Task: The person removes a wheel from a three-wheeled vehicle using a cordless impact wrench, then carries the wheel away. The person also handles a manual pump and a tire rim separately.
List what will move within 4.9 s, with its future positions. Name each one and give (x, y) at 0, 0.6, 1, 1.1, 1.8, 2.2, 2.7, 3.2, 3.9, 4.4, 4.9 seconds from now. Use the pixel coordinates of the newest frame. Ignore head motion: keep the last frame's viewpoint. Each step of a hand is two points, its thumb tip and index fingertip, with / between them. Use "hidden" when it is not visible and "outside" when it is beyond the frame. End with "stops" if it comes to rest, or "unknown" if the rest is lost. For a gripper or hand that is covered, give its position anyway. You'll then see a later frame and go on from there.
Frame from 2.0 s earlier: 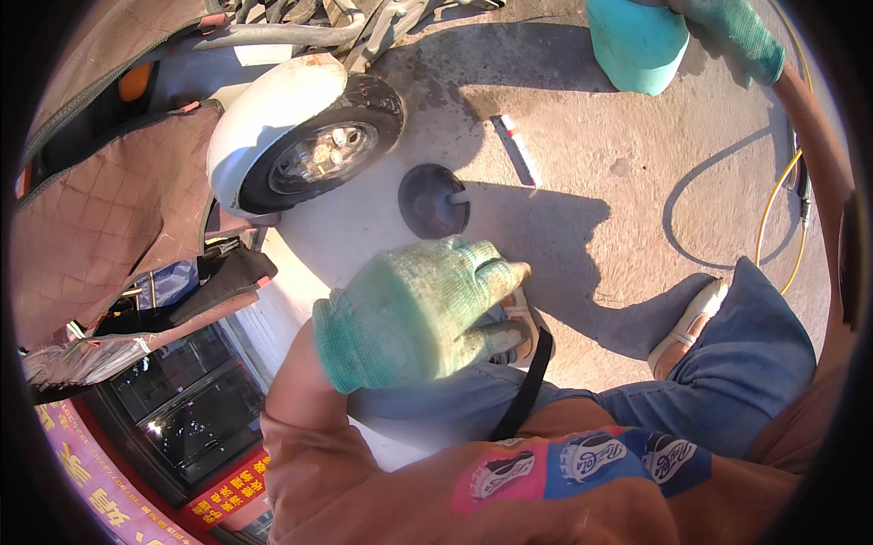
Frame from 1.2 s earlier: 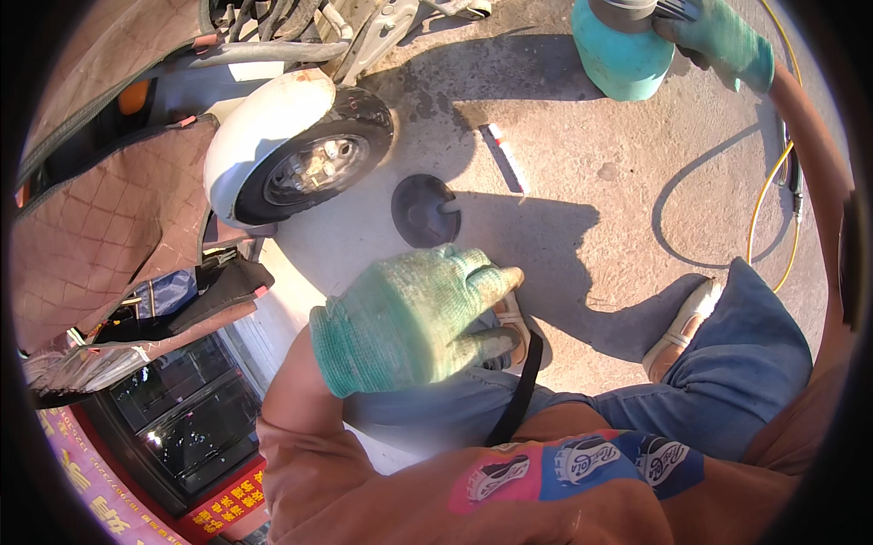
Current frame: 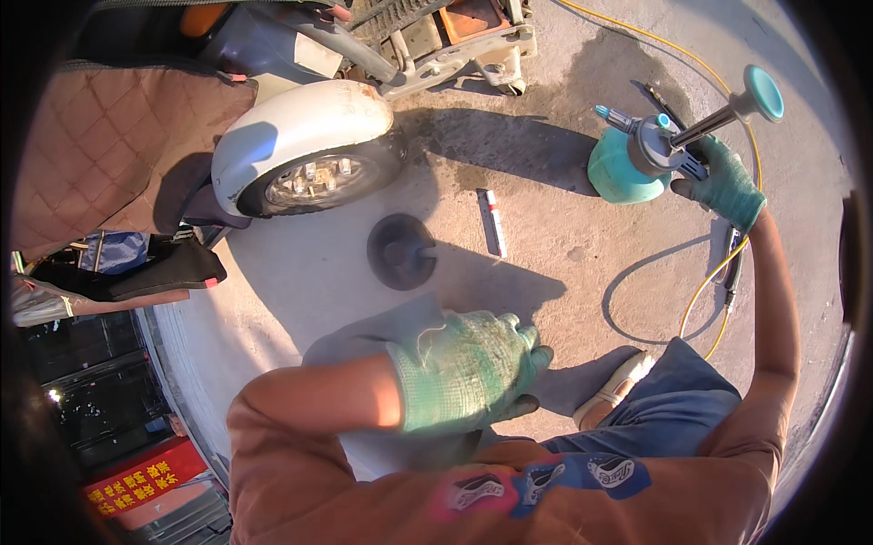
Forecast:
teal pump sprayer bottle: (633, 159) (650, 164) stops
left hand: (529, 396)/(526, 356) (558, 451)/(581, 434) outside unknown
right hand: (677, 189)/(685, 146) (573, 536)/(568, 490) unknown

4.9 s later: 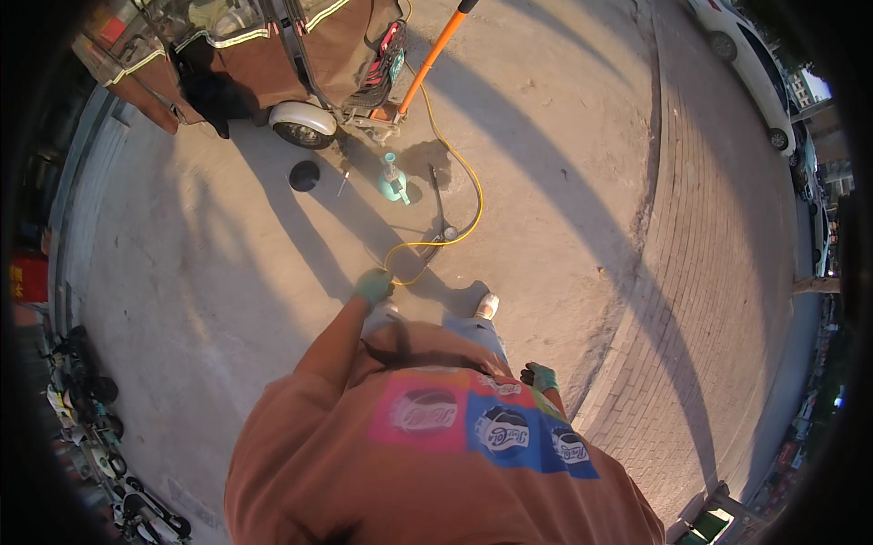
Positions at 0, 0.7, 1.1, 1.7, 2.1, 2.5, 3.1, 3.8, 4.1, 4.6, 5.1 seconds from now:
left hand: (389, 275)/(390, 277) (422, 225)/(421, 231) (519, 78)/(516, 85) (446, 79)/(449, 82) outside outside outside outside outside outside outside
right hand: (530, 363)/(526, 365) (610, 251)/(606, 254) (630, 216)/(629, 215) outside/(567, 1) (553, 8)/(554, 13) outside outside outside outside outside outside

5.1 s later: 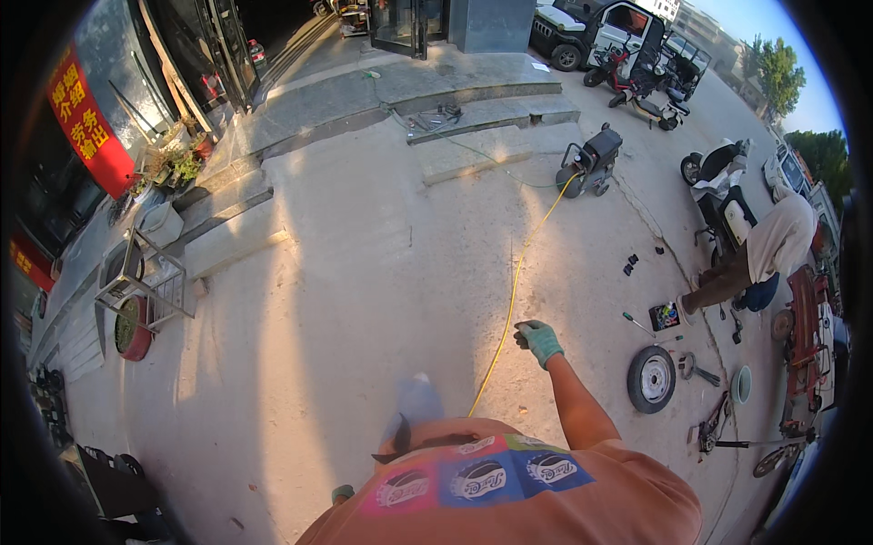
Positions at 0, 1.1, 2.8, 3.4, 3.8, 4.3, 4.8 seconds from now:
left hand: (354, 468)/(358, 472) (307, 242)/(310, 245) (280, 44)/(280, 46) (273, 46)/(272, 44) (293, 15)/(293, 17) (284, 27)/(284, 29) outside/(299, 1)
right hand: (519, 324)/(516, 327) (400, 119)/(401, 125) (366, 42)/(365, 43) (340, 14)/(339, 15) (350, 25)/(349, 25) outside outside

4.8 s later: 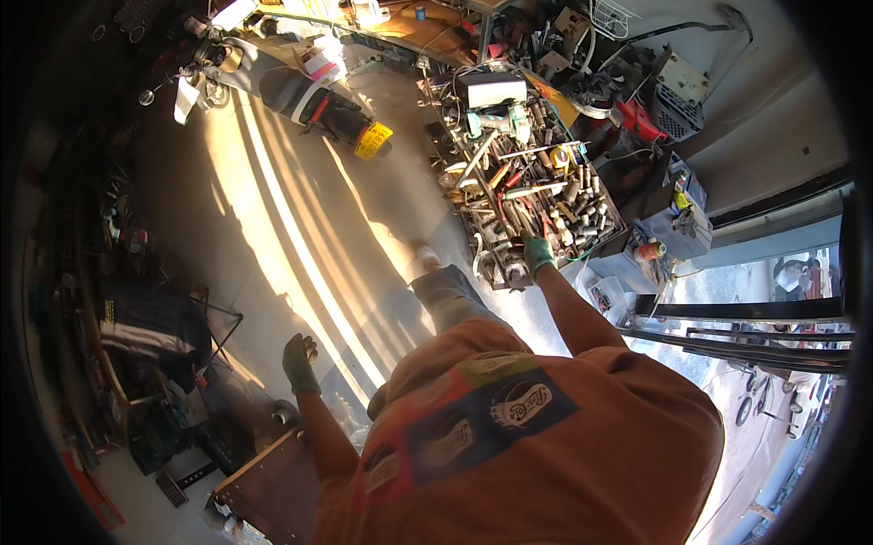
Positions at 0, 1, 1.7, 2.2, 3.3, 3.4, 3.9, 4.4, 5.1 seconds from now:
teal cordless impact wrench: (499, 123) (528, 126) (574, 370) (557, 487) (653, 504) (671, 510) (702, 517) (701, 525) (725, 510)
left hand: (299, 340)/(303, 337) (282, 259)/(287, 262) (343, 180)/(341, 183) (490, 285)/(487, 286) (662, 398)/(656, 396) (662, 384)/(658, 382) (669, 394)/(666, 397) (721, 439)/(717, 438) (696, 434)/(694, 435)
right hand: (517, 230)/(512, 234) (528, 126)/(519, 128) (550, 349)/(570, 352) (569, 478)/(574, 467) (654, 507)/(659, 503) (676, 511)/(678, 504) (706, 506)/(708, 507) (704, 518)/(704, 518) (725, 506)/(727, 503)

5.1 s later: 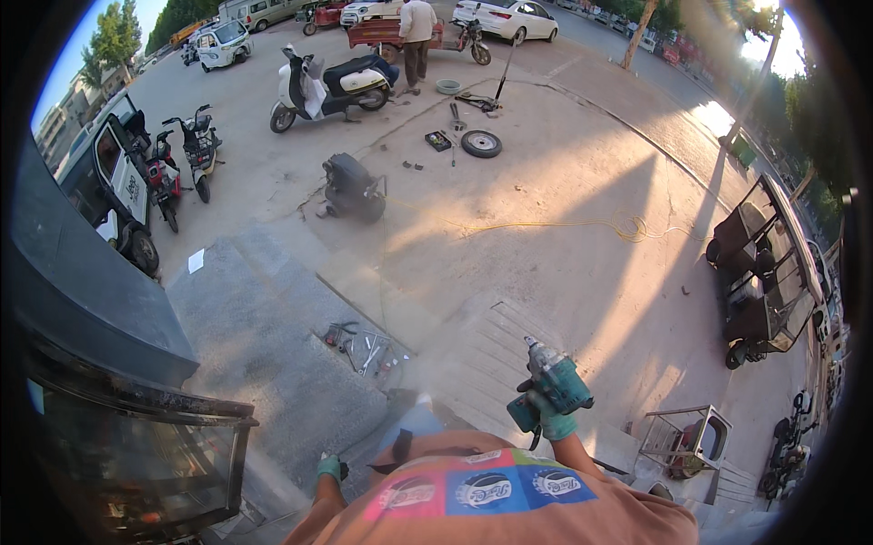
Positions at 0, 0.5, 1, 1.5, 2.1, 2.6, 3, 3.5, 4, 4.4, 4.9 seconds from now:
teal cordless impact wrench: (552, 383) (552, 320) (536, 232) (524, 200) (455, 175) (381, 195) (359, 226) (372, 254) (362, 257) (334, 226) (352, 188)
black battery pack: (336, 335) (336, 335) (336, 335) (336, 335) (336, 335) (336, 335) (336, 335) (332, 344) (326, 319) (326, 266) (336, 221)
left hand: (335, 456)/(340, 456) (370, 365)/(373, 369) (391, 428)/(397, 430) (388, 337)/(392, 338) (421, 376)/(424, 377) (365, 321)/(374, 320) (369, 320)/(371, 322) (334, 340)/(349, 353) (331, 323)/(332, 329) (336, 281)/(335, 282) (342, 235)/(337, 242)
right hand: (531, 395)/(531, 375) (537, 334)/(535, 323) (523, 244)/(518, 236) (511, 212)/(505, 200) (447, 193)/(438, 183) (381, 213)/(371, 210) (363, 240)/(356, 241) (379, 263)/(376, 265) (370, 266)/(366, 268) (343, 247)/(330, 248) (357, 208)/(342, 209)

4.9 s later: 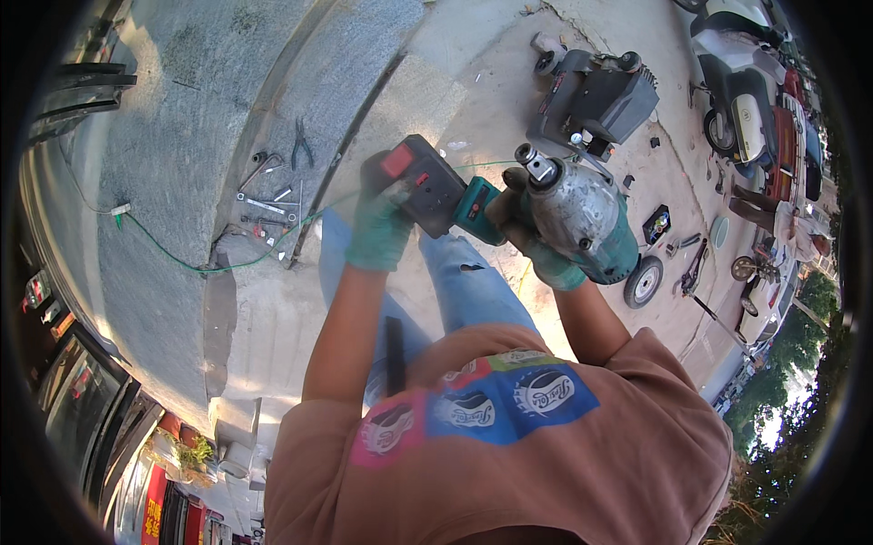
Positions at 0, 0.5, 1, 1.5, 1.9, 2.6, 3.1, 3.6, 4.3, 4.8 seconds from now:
teal cordless impact wrench: (576, 218) (620, 257) (630, 272) (657, 282) (667, 282) (521, 230) (413, 221) (398, 220) (410, 233) (490, 276)
black battery pack: (424, 185) (523, 232) (556, 247) (558, 271) (544, 283) (443, 316) (382, 258) (381, 256) (379, 254) hidden
metal socket: (282, 193) (282, 193) (282, 193) (282, 193) (282, 193) (282, 193) (282, 193) (293, 193) (321, 193) (405, 236)
left hand: (403, 184)/(394, 153) (458, 175)/(472, 168) (492, 186)/(477, 178) (518, 211)/(495, 200) (498, 221)/(483, 217) (419, 244)/(444, 244) (350, 224)/(351, 225) (288, 191)/(289, 187) (313, 175)/(318, 181) (390, 178)/(390, 200)
right hand: (501, 232)/(496, 177) (559, 254)/(561, 210) (564, 267)/(574, 228) (582, 280)/(575, 258) (591, 280)/(602, 220) (472, 281)/(466, 275) (404, 250)/(394, 229) (398, 236)/(393, 219) (400, 259)/(395, 238) (457, 279)/(447, 253)

